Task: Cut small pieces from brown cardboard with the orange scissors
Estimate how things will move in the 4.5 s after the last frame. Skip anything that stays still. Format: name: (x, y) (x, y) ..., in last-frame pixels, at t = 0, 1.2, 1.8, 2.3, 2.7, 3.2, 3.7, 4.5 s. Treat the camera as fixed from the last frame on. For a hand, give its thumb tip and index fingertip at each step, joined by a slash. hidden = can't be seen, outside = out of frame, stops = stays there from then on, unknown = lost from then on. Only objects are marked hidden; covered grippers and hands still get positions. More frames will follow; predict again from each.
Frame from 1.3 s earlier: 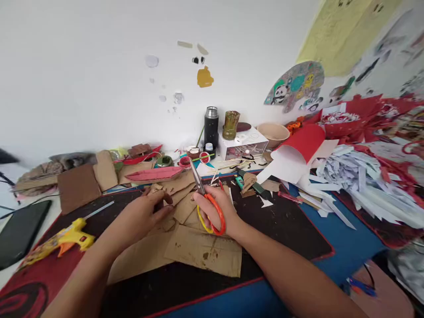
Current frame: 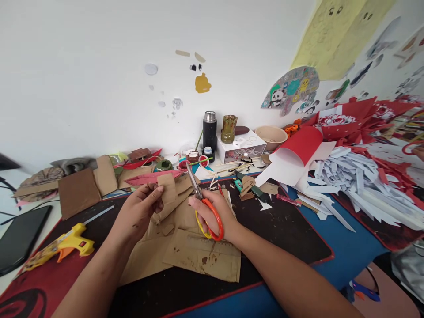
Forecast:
orange and yellow handled scissors: (202, 204) (196, 217) stops
brown corrugated cardboard strip: (167, 188) (156, 181) (159, 183) (161, 183) (164, 182) (164, 183) (155, 181) (159, 182)
left hand: (168, 187)/(161, 192) (157, 182)/(146, 187) (160, 185)/(149, 190) (165, 186)/(153, 191) (167, 187)/(162, 186) (167, 187)/(160, 189) (162, 186)/(149, 187) (167, 187)/(155, 192)
right hand: (185, 201)/(193, 207) (177, 218)/(181, 222) (175, 223)/(180, 226) (176, 222)/(181, 227) (175, 223)/(183, 227) (176, 222)/(187, 227) (175, 225)/(180, 224) (172, 230)/(179, 225)

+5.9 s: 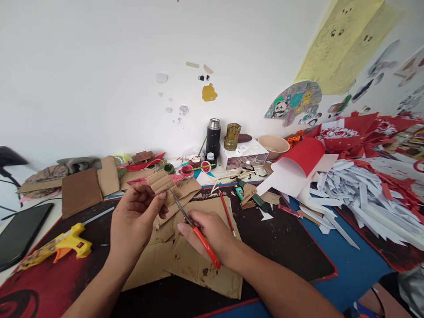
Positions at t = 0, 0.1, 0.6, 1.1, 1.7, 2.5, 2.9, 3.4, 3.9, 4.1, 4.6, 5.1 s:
brown corrugated cardboard strip: (161, 186) (161, 186) (163, 186) (164, 186) (165, 188) (170, 189) (170, 189) (167, 189) (164, 188) (164, 188) (149, 181) (148, 178)
left hand: (168, 193)/(154, 198) (167, 193)/(154, 198) (169, 192)/(156, 196) (170, 191)/(159, 195) (173, 195)/(161, 195) (176, 196)/(162, 196) (175, 194)/(163, 194) (170, 191)/(163, 192) (169, 191)/(162, 198) (168, 191)/(160, 198) (154, 183)/(138, 191) (159, 186)/(154, 184)
right hand: (177, 229)/(196, 234) (178, 227)/(197, 234) (182, 226)/(199, 232) (186, 225)/(197, 231) (174, 236)/(182, 230) (184, 223)/(197, 233) (186, 224)/(196, 231) (185, 225)/(197, 232) (174, 232)/(189, 232) (181, 228)/(195, 235) (176, 231)/(183, 233) (175, 229)/(180, 227)

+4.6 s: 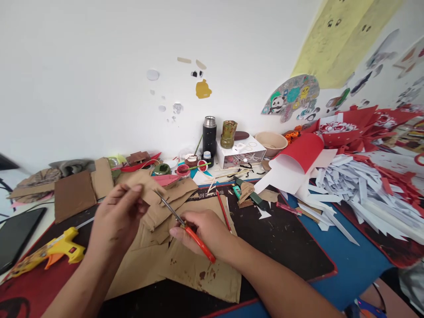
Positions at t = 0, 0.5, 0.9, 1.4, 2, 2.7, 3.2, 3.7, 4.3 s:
brown corrugated cardboard strip: (140, 183) (138, 180) (142, 182) (149, 186) (152, 189) (156, 190) (156, 190) (161, 195) (165, 194)
left hand: (145, 185)/(129, 193) (150, 188)/(146, 186) (149, 187)/(147, 191) (157, 190)/(153, 195) (159, 192)/(152, 196) (165, 194)/(157, 197) (164, 193)/(156, 195) (167, 199)/(159, 202) (171, 198)/(162, 199)
right hand: (171, 233)/(178, 235) (169, 231)/(175, 229) (165, 241)/(168, 230) (165, 242)/(171, 228) (167, 243)/(173, 231) (175, 229)/(193, 236) (177, 228)/(191, 236) (166, 239)/(174, 235) (178, 228)/(192, 235)

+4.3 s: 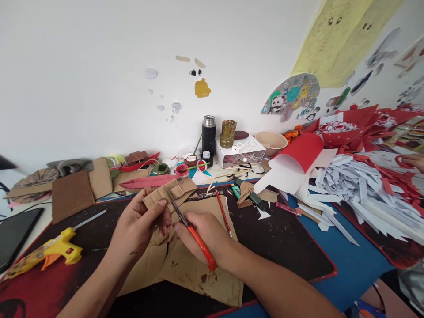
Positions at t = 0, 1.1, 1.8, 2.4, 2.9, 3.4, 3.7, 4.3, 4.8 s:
orange and yellow handled scissors: (188, 226) (186, 225) (202, 205) (199, 209) (200, 207) (199, 207) (197, 209) (198, 207) (195, 213)
brown corrugated cardboard strip: (163, 194) (158, 193) (169, 200) (172, 205) (174, 205) (173, 206) (171, 210) (172, 214) (166, 219)
left hand: (169, 199)/(160, 199) (158, 194)/(149, 199) (172, 202)/(163, 204) (177, 211)/(173, 210) (181, 203)/(176, 210) (181, 206)/(176, 213) (185, 210)/(177, 216) (181, 206)/(177, 211) (177, 209)/(172, 211)
right hand: (176, 229)/(191, 235) (174, 230)/(184, 234) (185, 200)/(188, 205) (180, 209)/(188, 212) (181, 207)/(186, 208) (179, 207)/(188, 211) (176, 211)/(189, 215) (177, 207)/(188, 213) (174, 215)/(186, 218)

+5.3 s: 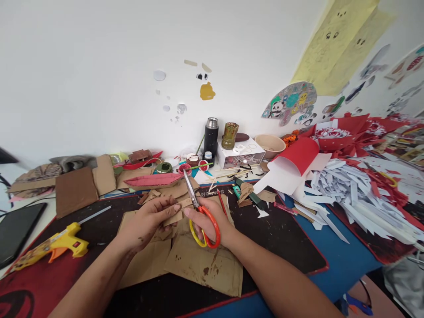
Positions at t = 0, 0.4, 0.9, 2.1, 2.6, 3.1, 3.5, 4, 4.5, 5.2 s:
orange and yellow handled scissors: (199, 208) (197, 211) (208, 200) (201, 207) (202, 205) (204, 202) (204, 201) (202, 206) (198, 211) (201, 206)
brown corrugated cardboard strip: (173, 215) (169, 215) (151, 191) hidden hidden hidden hidden hidden hidden hidden
small brown cardboard piece: hidden hidden (196, 202) (187, 210) (185, 206) (186, 206) (187, 206) (184, 207) (183, 214) (184, 209)
left hand: (184, 206)/(178, 208) (181, 207)/(174, 209) (158, 192)/(154, 196) (179, 204)/(179, 194) (185, 209)/(184, 206) (184, 209)/(185, 206) (185, 210)/(189, 203) (188, 209)/(181, 216) (186, 208)/(180, 216) (186, 215)/(184, 210)
right hand: (179, 213)/(191, 216) (177, 214)/(188, 218) (189, 201)/(197, 209) (181, 208)/(192, 214) (183, 204)/(192, 212) (188, 201)/(195, 209) (188, 202)/(195, 209) (183, 206)/(190, 210) (181, 213)/(186, 213) (183, 206)/(192, 213)

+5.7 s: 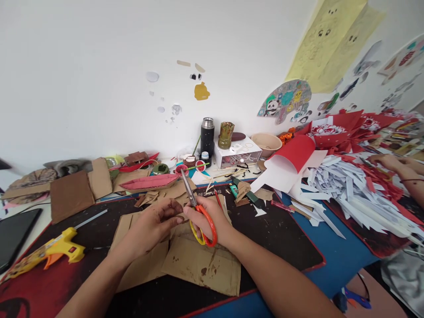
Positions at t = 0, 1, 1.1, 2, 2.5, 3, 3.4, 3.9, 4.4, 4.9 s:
orange and yellow handled scissors: (196, 208) (192, 217) (191, 217) (190, 222) (190, 223) (190, 221) (190, 221) (199, 207) (198, 206) (207, 191)
small brown cardboard piece: (183, 213) (159, 192) (159, 192) (163, 194) (164, 194) (165, 194) (165, 194) (168, 195) (184, 210) (195, 229)
left hand: (187, 217)/(184, 213) (161, 193)/(154, 200) (162, 193)/(154, 200) (165, 195)/(156, 205) (166, 195)/(157, 204) (167, 195)/(159, 205) (169, 195)/(160, 206) (174, 196)/(167, 202) (192, 212)/(184, 219) (196, 228)/(190, 234)
right hand: (177, 208)/(186, 213) (174, 220)/(178, 222) (174, 221)/(178, 224) (173, 225)/(178, 228) (172, 226)/(181, 230) (174, 224)/(187, 229) (174, 222)/(190, 230) (181, 206)/(190, 215) (181, 206)/(188, 213) (194, 184)/(194, 196)

